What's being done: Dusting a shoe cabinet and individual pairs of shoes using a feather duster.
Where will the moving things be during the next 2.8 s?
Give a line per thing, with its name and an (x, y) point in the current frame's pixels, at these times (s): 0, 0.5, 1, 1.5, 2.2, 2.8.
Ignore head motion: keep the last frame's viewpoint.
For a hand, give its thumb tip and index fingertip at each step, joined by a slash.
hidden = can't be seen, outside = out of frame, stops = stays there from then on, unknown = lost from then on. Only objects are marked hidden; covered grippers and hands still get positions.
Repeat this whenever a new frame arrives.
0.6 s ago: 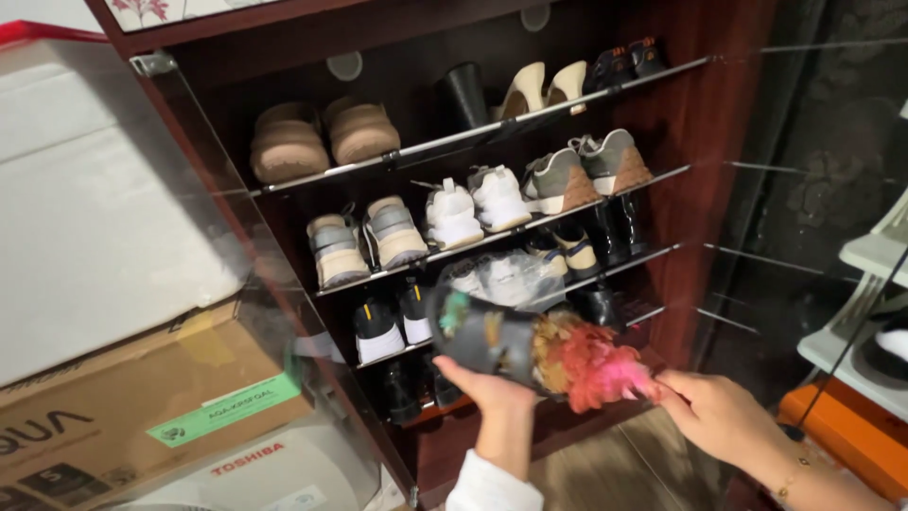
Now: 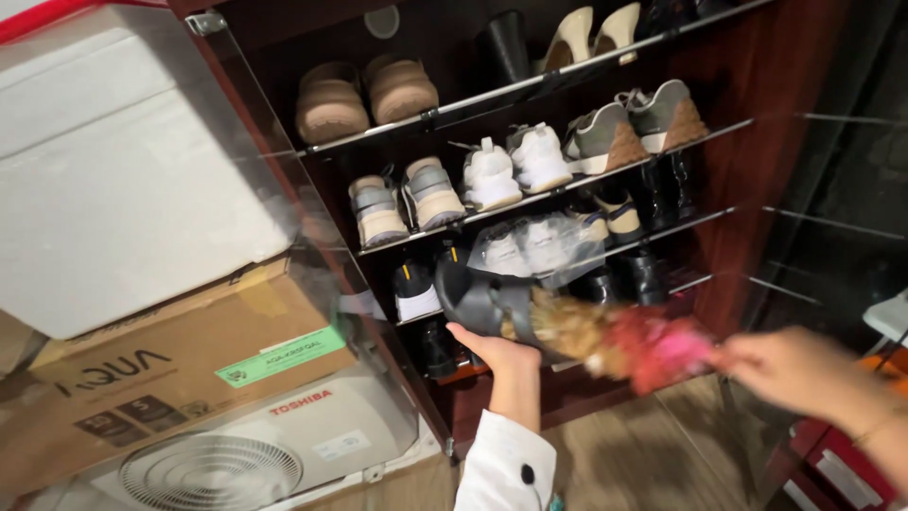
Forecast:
black slide sandal: (499, 307) (550, 310) (542, 315) (541, 324) (540, 336) (530, 333)
multicolored feather duster: (617, 341) (655, 225) (628, 257) (612, 270) (573, 295) (571, 297)
left hand: (450, 325)/(481, 289) (483, 312)/(512, 283) (474, 313)/(514, 281) (469, 306)/(521, 278) (471, 313)/(513, 282) (459, 321)/(496, 281)
right hand: (717, 366)/(727, 372) (739, 333)/(731, 333) (720, 341)/(718, 333) (697, 351)/(691, 345) (685, 345)/(675, 324) (690, 354)/(679, 342)

